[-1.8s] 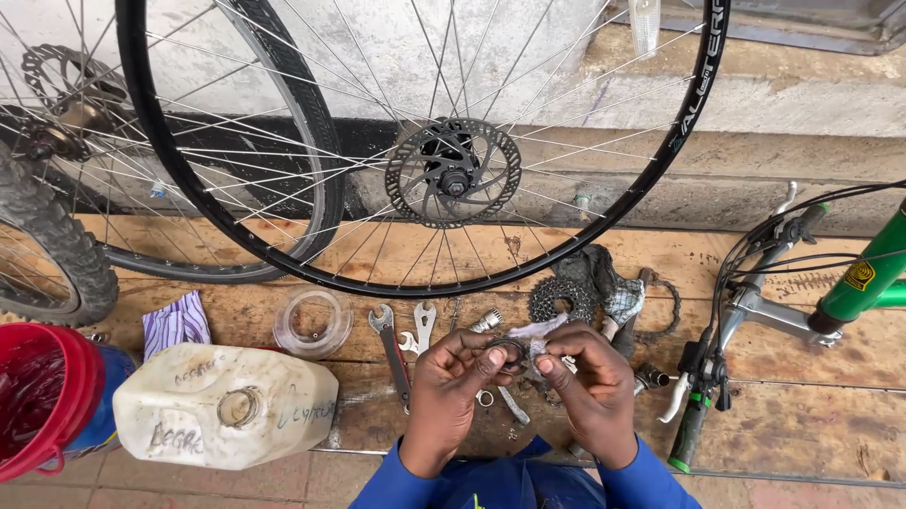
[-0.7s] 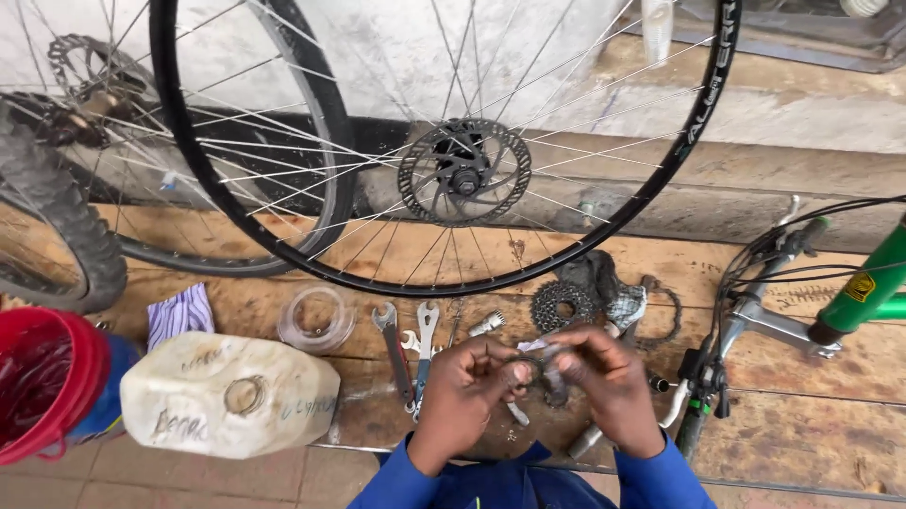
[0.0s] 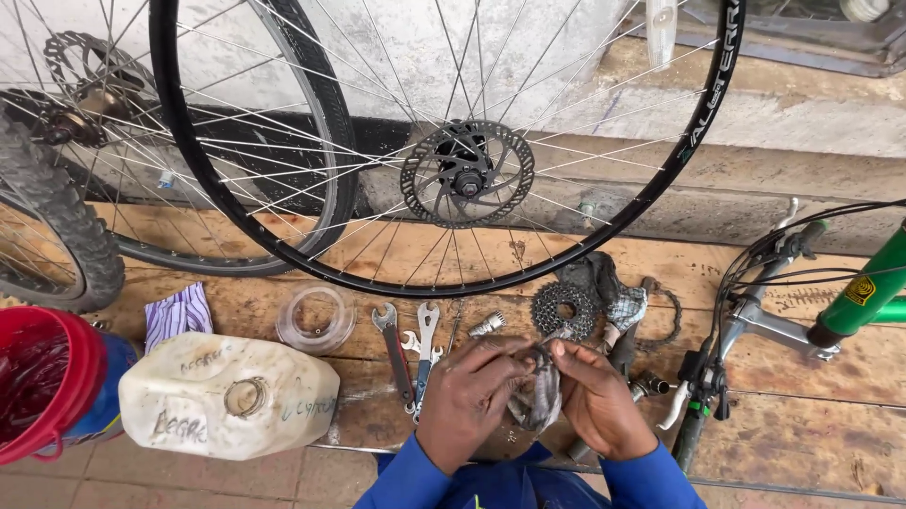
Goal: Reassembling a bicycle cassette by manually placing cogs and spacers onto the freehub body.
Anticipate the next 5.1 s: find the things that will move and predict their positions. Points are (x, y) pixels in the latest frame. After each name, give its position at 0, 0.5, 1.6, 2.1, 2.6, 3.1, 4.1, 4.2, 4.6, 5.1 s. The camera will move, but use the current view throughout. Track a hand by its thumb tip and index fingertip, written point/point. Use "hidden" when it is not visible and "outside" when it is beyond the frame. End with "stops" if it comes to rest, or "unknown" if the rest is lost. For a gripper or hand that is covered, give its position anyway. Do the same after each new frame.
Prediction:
small metal cog ring: (527, 355) (526, 352) (524, 357) (517, 351) (504, 356) (506, 365) (505, 353) (506, 352) (520, 374) (522, 379)
dirty grey-purple rag: (539, 392) (541, 382) (534, 385) (531, 377) (541, 364) (528, 390) (525, 381) (526, 379) (551, 400) (556, 406)
left hand: (512, 379)/(525, 370) (532, 374)/(547, 348) (525, 363)/(518, 390) (522, 360)/(520, 361) (518, 353)/(518, 344) (517, 361)/(520, 352) (514, 352)/(519, 341) (514, 350)/(520, 342) (533, 374)/(538, 353) (531, 383)/(531, 358)
right hand: (559, 351)/(545, 346) (548, 356)/(541, 368) (542, 341)/(547, 345) (543, 349)/(542, 354) (551, 351)/(548, 339) (535, 363)/(531, 370) (536, 365)/(536, 375) (536, 363)/(537, 375) (549, 358)/(551, 374) (547, 364)/(544, 380)

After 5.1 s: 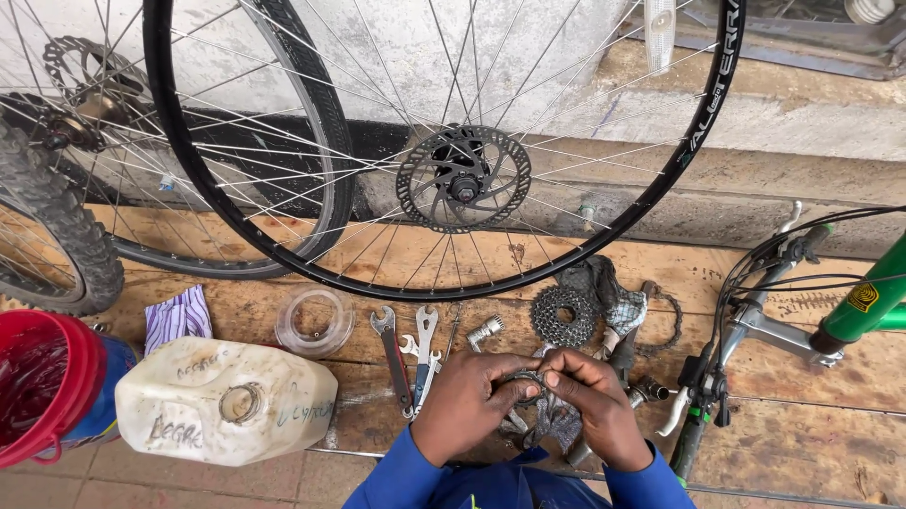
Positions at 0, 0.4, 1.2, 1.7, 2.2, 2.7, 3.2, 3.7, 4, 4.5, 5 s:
small metal cog ring: (524, 387) (521, 389) (537, 372) (518, 349) (532, 365) (528, 363) (523, 357) (523, 364) (529, 359) (528, 363) (530, 373)
dirty grey-purple rag: (558, 416) (546, 405) (573, 381) (568, 386) (553, 389) (547, 389) (543, 387) (541, 393) stops
left hand: (533, 392)/(533, 366) (530, 408)/(527, 368) (515, 353)/(545, 376) (520, 366)/(516, 328) (535, 382)/(540, 355) (530, 382)/(536, 350) (530, 375)/(527, 347) (526, 380)/(534, 360) (529, 378)/(531, 355) (526, 382)/(535, 361) (522, 391)/(534, 371)
right hand: (550, 372)/(546, 388) (538, 386)/(542, 403) (556, 374)/(560, 369) (581, 360)/(569, 355) (556, 366)/(559, 377) (553, 361)/(553, 354) (548, 366)/(550, 357) (546, 369)/(546, 363) (548, 365)/(550, 361) (548, 367)/(549, 364) (546, 374)/(547, 371)

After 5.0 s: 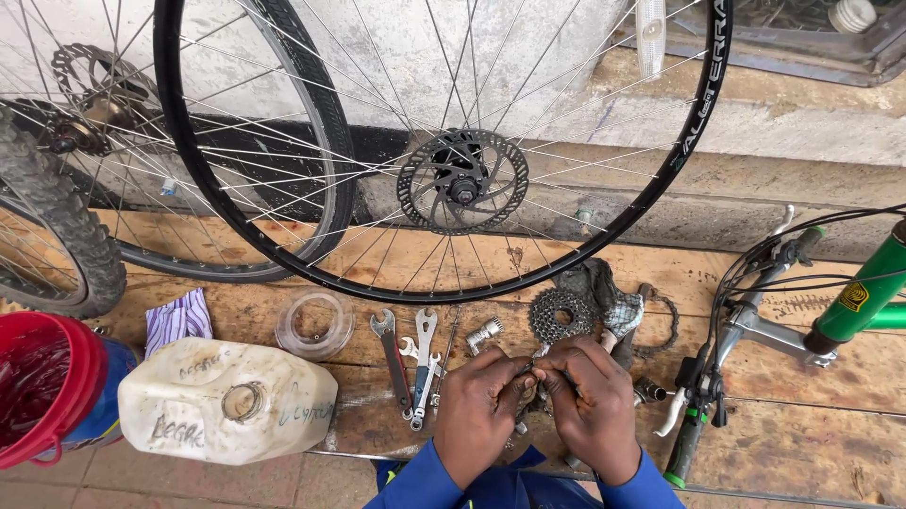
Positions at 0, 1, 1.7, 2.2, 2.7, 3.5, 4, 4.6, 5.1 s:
dirty grey-purple rag: (541, 393) (557, 360) (550, 383) (555, 382) (549, 401) (552, 406) (556, 409) (547, 397) (557, 389)
left hand: (518, 389)/(530, 369) (510, 378)/(515, 353) (531, 376)/(545, 354) (536, 395)/(528, 339) (536, 401)/(533, 335) (532, 400)/(542, 335) (521, 400)/(547, 347) (522, 395)/(540, 334) (520, 396)/(545, 336)
right hand: (542, 371)/(543, 368) (564, 356)/(570, 355) (554, 356)/(555, 350) (553, 368)/(554, 358) (531, 390)/(535, 390) (541, 373)/(540, 374) (544, 375)/(543, 376) (543, 382)/(545, 381) (545, 391)/(551, 387)

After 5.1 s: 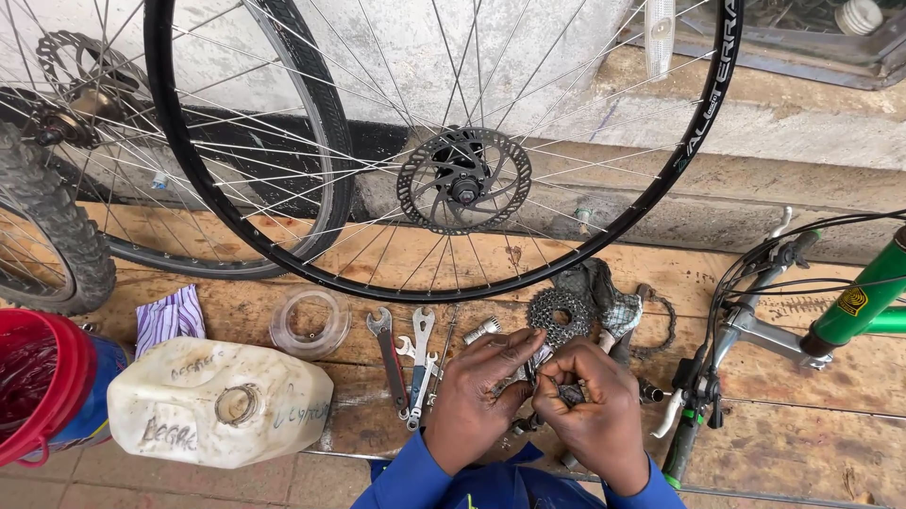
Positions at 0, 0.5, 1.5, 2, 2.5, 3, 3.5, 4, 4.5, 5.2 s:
small metal cog ring: (529, 372) (529, 369) (541, 371) (547, 372) (542, 374) (538, 372) (544, 371) (546, 363) (549, 371) (550, 370)
dirty grey-purple rag: (555, 387) (548, 389) (559, 393) (566, 414) (558, 417) (555, 413) (555, 402) stops
left hand: (517, 394)/(545, 334) (523, 390)/(544, 331) (534, 398)/(529, 305) (551, 404)/(551, 344) (544, 404)/(540, 348) (546, 402)/(548, 358) (540, 395)/(552, 366) (548, 390)/(541, 329) (554, 399)/(546, 361) (552, 399)/(553, 342)

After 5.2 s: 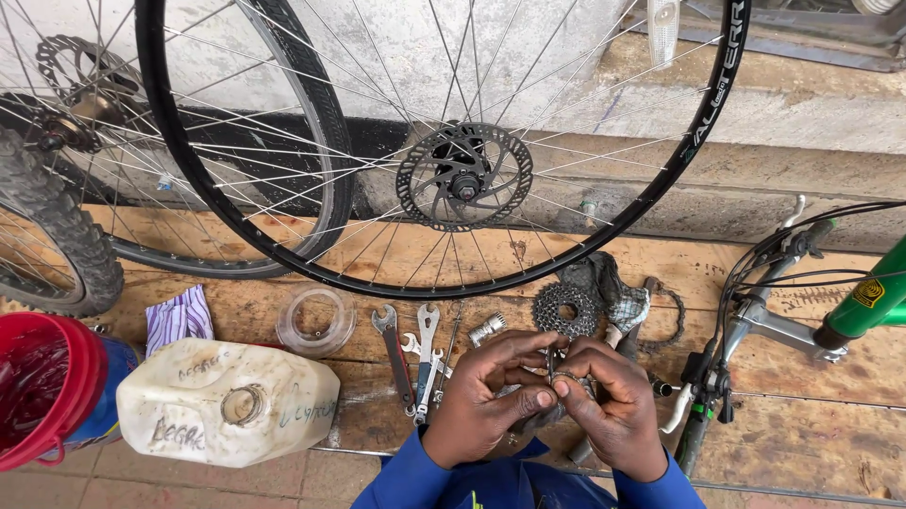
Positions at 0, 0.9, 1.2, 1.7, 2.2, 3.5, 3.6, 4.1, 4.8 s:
small metal cog ring: (551, 368) (551, 371) (553, 374) (555, 375) (541, 365) (500, 350) (506, 355) (510, 368) (534, 380)
dirty grey-purple rag: (548, 407) (569, 410) (563, 411) (575, 409) (594, 369) (607, 349) (599, 338) stops
left hand: (553, 396)/(554, 339) (557, 397)/(560, 342) (547, 401)/(562, 363) (559, 405)/(561, 347) (557, 398)/(545, 330) (508, 376)/(496, 324) (514, 387)/(498, 330) (497, 400)/(499, 337) (528, 399)/(534, 370)
right hand: (553, 383)/(558, 394) (550, 382)/(559, 396) (556, 376)/(565, 389) (554, 380)/(569, 398) (610, 341)/(607, 325) (540, 340)/(565, 316) (524, 363)/(540, 361) (549, 355)/(564, 361) (546, 378)/(549, 374)

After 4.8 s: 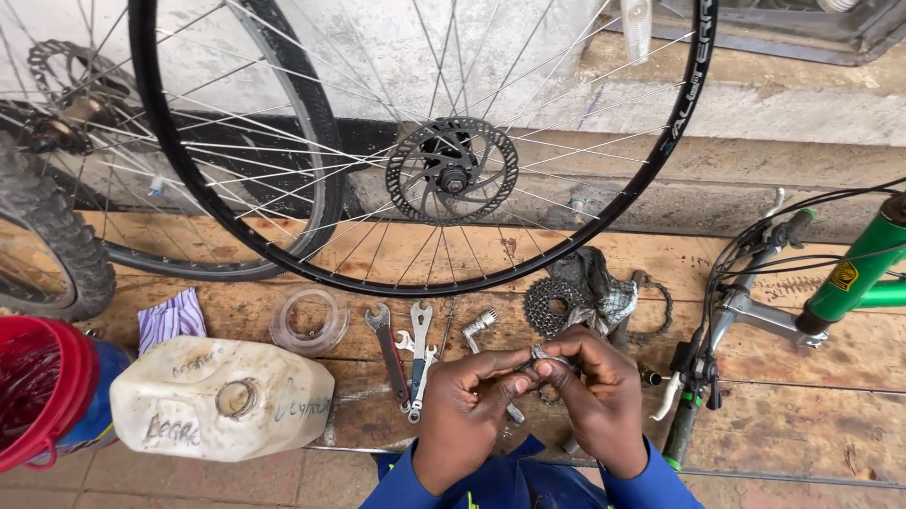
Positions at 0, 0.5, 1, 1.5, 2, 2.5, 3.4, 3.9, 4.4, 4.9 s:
small metal cog ring: (527, 366) (526, 370) (513, 371) (518, 370) (531, 372) (536, 375) (527, 347) (523, 346) (533, 349) (531, 362)
small pale cloth scrap: (542, 355) (543, 362) (528, 362) (548, 355) (545, 370) (566, 345) (554, 350) (541, 352) (565, 347) (555, 358)
left hand: (522, 385)/(527, 357) (517, 390)/(520, 365) (508, 371)/(505, 358) (510, 366)/(508, 343) (524, 374)/(523, 355) (524, 365)/(523, 341) (520, 357)/(514, 339) (523, 355)/(530, 358) (512, 365)/(527, 332) (533, 372)/(533, 360)
right hand: (539, 365)/(541, 361) (541, 377)/(533, 371) (536, 379)/(534, 381) (557, 364)/(557, 375) (532, 382)/(550, 389) (569, 346)/(562, 348) (535, 360)/(543, 357) (551, 371)/(550, 374) (580, 360)/(575, 354) (554, 371)/(564, 367)

